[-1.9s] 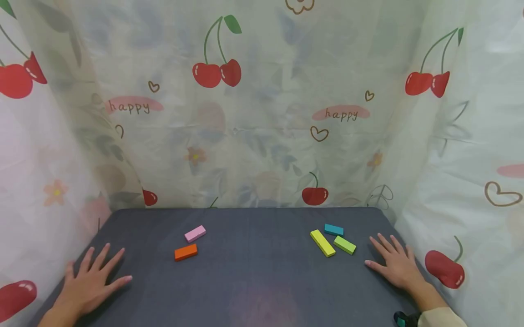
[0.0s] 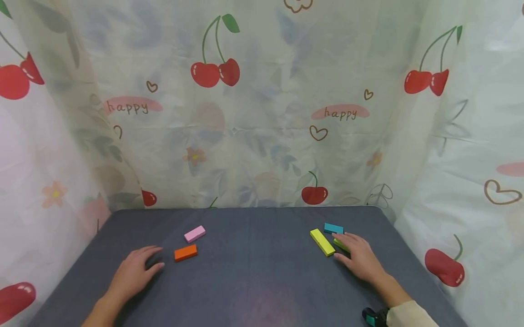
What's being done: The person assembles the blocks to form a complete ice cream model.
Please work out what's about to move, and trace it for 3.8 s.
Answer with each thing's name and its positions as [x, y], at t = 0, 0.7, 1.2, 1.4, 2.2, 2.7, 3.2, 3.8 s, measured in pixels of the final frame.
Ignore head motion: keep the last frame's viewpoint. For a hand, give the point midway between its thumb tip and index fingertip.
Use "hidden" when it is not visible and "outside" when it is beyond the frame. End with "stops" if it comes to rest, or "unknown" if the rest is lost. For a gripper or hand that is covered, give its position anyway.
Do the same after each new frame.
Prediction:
orange block: [186, 253] [186, 253] [187, 252] [188, 253] [198, 251] [208, 250] [214, 251] [226, 252]
long yellow block: [322, 243] [322, 243] [320, 243] [318, 245] [316, 250] [311, 254] [308, 256] [300, 262]
left hand: [168, 254] [178, 251] [181, 253] [183, 254] [195, 252] [203, 250] [210, 250] [222, 250]
right hand: [331, 242] [320, 244] [319, 246] [318, 248] [315, 253] [311, 257] [306, 261] [299, 264]

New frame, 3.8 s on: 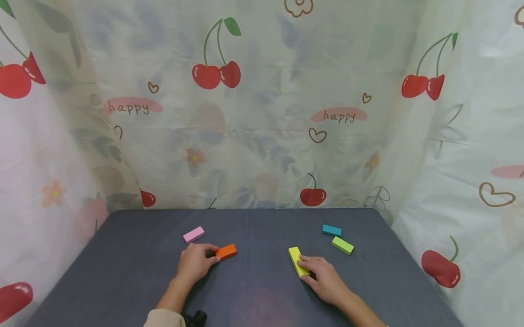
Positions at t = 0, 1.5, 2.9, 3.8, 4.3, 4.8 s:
orange block: [225, 253] [248, 255] [259, 255] stops
long yellow block: [299, 263] [277, 272] [264, 277] stops
left hand: [221, 251] [243, 252] [253, 253] [255, 250] [262, 263] [264, 267]
right hand: [297, 265] [276, 277] [260, 282] [261, 276] [277, 266] [282, 266]

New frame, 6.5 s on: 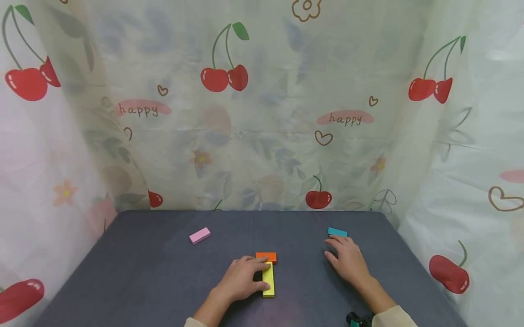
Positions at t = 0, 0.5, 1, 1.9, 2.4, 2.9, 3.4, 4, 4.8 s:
lime green block: [349, 248] [349, 248] [347, 247] [348, 248] [344, 248] [337, 247] [328, 247] [316, 246] [303, 247]
right hand: [323, 244] [334, 242] [342, 243] [345, 246] [341, 245] [336, 245] [327, 245] [316, 244] [303, 245]

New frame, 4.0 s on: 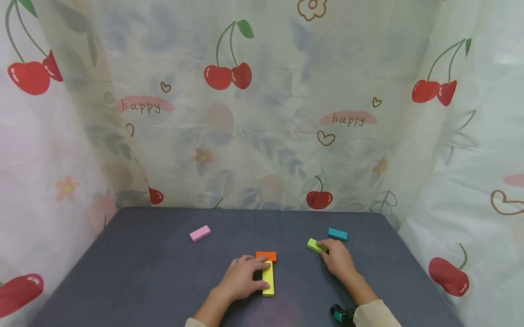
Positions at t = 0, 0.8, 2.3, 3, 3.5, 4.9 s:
lime green block: [317, 246] [304, 247] [274, 247] [266, 247] stops
right hand: [316, 244] [303, 245] [274, 245] [269, 245] [269, 245] [327, 234]

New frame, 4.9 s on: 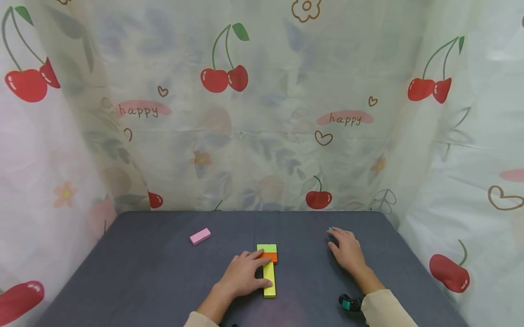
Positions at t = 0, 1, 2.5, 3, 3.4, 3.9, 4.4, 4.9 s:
teal blue block: [333, 230] [334, 234] [313, 237] [308, 237] [300, 237] [293, 237] [285, 238] [276, 238]
right hand: [327, 234] [333, 235] [315, 238] [309, 238] [302, 238] [296, 238] [289, 238] [279, 239]

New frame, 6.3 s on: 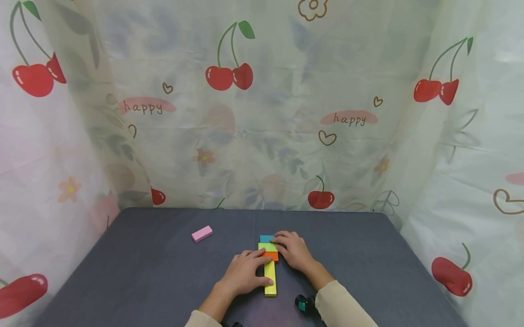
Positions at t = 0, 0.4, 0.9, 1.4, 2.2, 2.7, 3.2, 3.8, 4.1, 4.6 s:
right hand: [272, 240] [272, 240] [272, 240] [269, 243] [270, 244] [269, 249] stops

